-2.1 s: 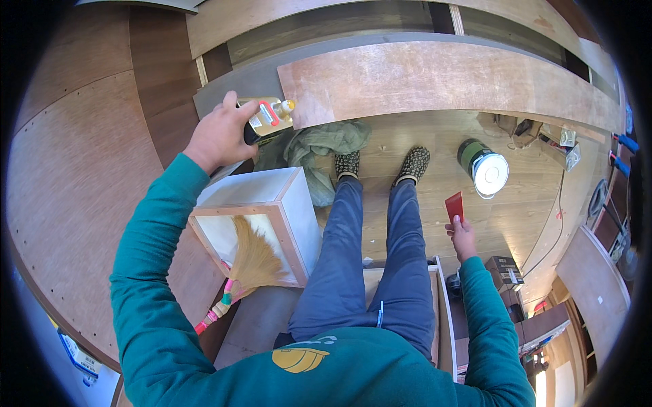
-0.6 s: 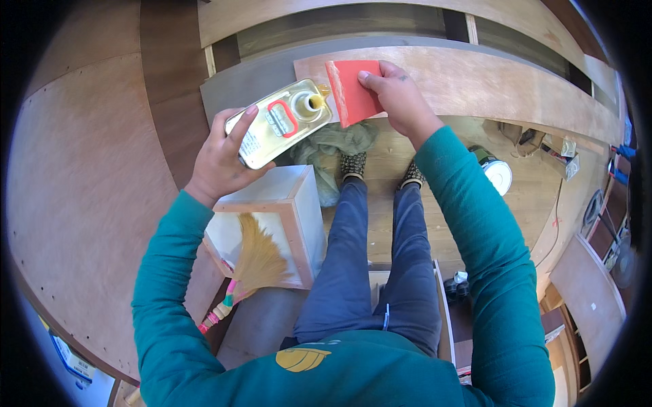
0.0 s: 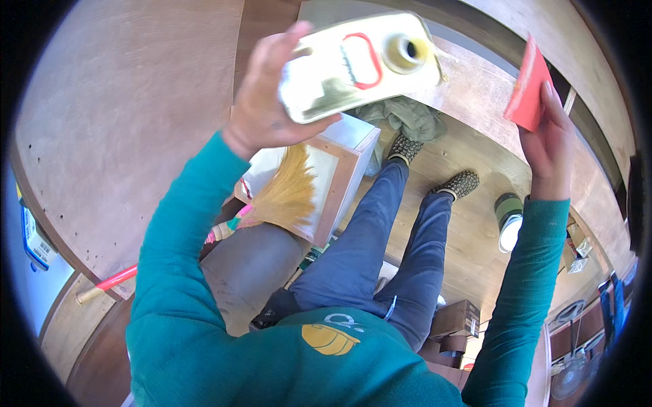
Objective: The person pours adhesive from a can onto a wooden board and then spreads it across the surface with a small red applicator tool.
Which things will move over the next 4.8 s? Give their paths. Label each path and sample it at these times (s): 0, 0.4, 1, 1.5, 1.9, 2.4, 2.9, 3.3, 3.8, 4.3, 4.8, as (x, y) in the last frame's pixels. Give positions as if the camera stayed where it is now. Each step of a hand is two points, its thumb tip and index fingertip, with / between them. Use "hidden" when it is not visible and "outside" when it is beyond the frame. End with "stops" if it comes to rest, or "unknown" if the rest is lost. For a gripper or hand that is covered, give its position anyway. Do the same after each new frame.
black and yellow adhesive can: (357, 67) (215, 140) (218, 166) (228, 172) stops
red plastic spreader: (530, 85) (511, 139) (488, 132) (477, 136) (483, 129) (471, 120) (474, 110) (500, 110) (484, 130) (505, 92) (531, 103)
left hand: (330, 112)/(302, 23) (207, 170)/(140, 153) (213, 201)/(171, 187) (230, 214)/(189, 206) (264, 235)/(234, 210) (154, 272)/(214, 345) (386, 168)/(398, 158) (351, 110)/(348, 104) stops
right hand: (548, 87)/(531, 68) (525, 134)/(517, 124) (499, 124)/(492, 116) (488, 129)/(483, 122) (490, 122)/(488, 114) (480, 116)/(476, 109) (473, 111)/(475, 103) (483, 116)/(495, 102) (475, 142)/(478, 126) (502, 87)/(499, 99) (526, 107)/(527, 103)

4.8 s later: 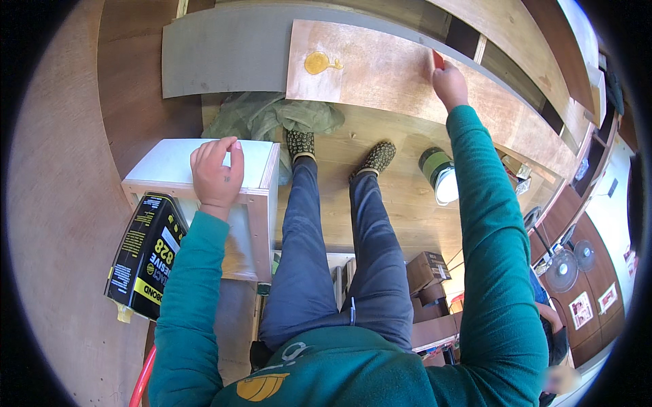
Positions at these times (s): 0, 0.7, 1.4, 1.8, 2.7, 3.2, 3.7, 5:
red plastic spreader: (438, 62) (410, 107) (349, 90) (318, 94) (300, 131) (361, 66) (348, 113) (310, 118)
right hand: (433, 68)/(433, 63) (423, 105)/(413, 97) (353, 105)/(351, 84) (314, 116)/(308, 90) (324, 142)/(315, 127) (358, 74)/(363, 73) (351, 129)/(343, 120) (319, 129)/(318, 122)

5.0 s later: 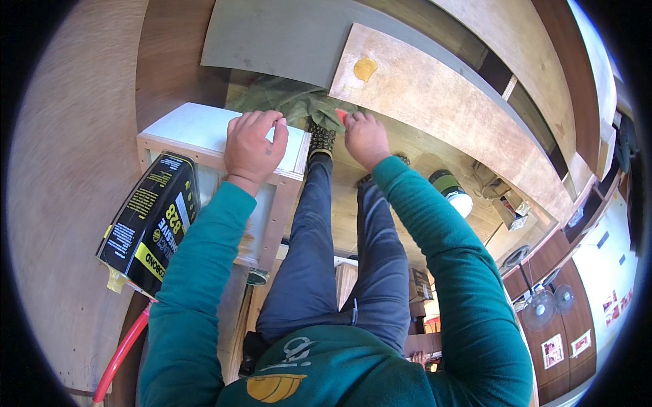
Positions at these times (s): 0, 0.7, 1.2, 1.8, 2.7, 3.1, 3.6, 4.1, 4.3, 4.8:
red plastic spreader: (343, 116) (343, 90) (362, 94) (380, 74) (342, 73) (398, 59) (415, 61) (384, 45) (371, 38) (396, 55)
right hand: (351, 128)/(350, 121) (346, 105)/(349, 98) (361, 103)/(361, 95) (380, 86)/(385, 78) (348, 66)/(349, 63) (396, 65)/(399, 61) (417, 53)/(416, 55) (383, 39)/(383, 41) (368, 30)/(369, 33) (395, 57)/(397, 53)

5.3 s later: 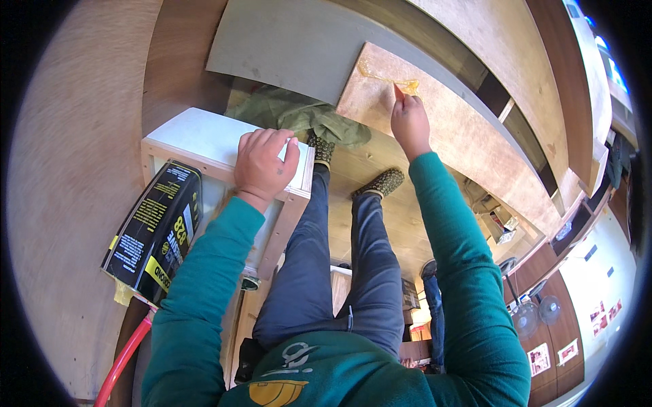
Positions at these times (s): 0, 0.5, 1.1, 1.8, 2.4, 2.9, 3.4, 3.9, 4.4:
red plastic spreader: (398, 95) (357, 79) (421, 126) (397, 56) (398, 49) (379, 69) (379, 52) (369, 59) (361, 70)
right hand: (397, 99)/(399, 97) (358, 73)/(356, 77) (417, 138)/(423, 128) (391, 60)/(391, 67) (393, 57)/(395, 55) (382, 80)/(383, 79) (389, 67)/(385, 62) (378, 72)/(375, 69) (371, 83)/(369, 79)

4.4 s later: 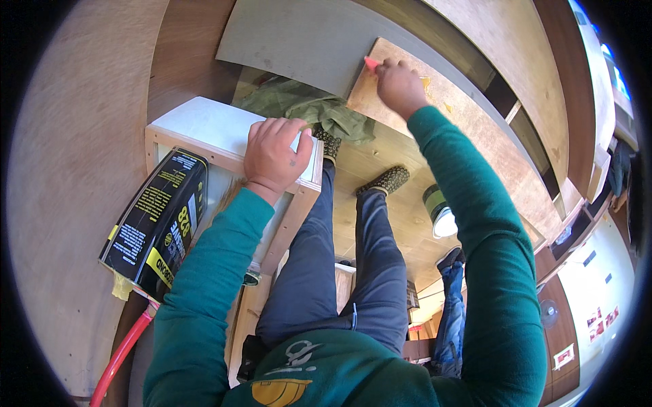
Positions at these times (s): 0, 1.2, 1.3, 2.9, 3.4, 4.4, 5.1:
red plastic spreader: (373, 65) (336, 109) (331, 109) (439, 81) (401, 77) (388, 136) (435, 78)
right hand: (383, 79)/(381, 74) (335, 133)/(340, 117) (332, 133)/(337, 118) (439, 83)/(437, 84) (412, 82)/(409, 81) (397, 149)/(394, 142) (442, 92)/(440, 82)

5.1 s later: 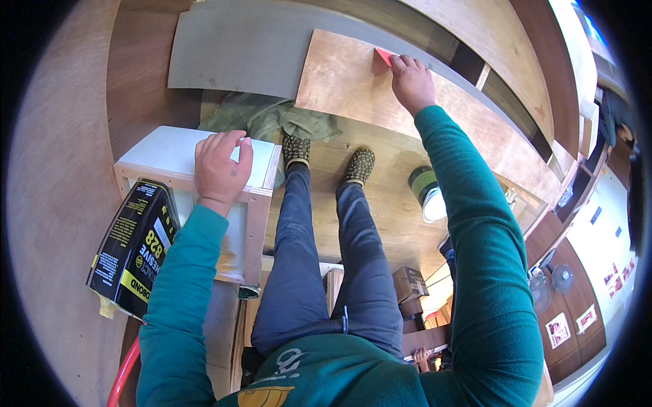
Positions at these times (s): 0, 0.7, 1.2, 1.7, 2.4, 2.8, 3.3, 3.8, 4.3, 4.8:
red plastic spreader: (385, 57) (374, 58) (372, 49) (406, 72) (387, 65) (428, 73) (421, 94) (437, 116) (451, 100) (433, 83)
right hand: (395, 69)/(392, 60) (388, 71)/(381, 63) (386, 61)/(379, 53) (418, 80)/(410, 71) (400, 79)/(393, 71) (435, 81)/(431, 73) (428, 101)/(424, 89) (437, 121)/(439, 113) (451, 92)/(451, 93) (431, 77)/(430, 78)

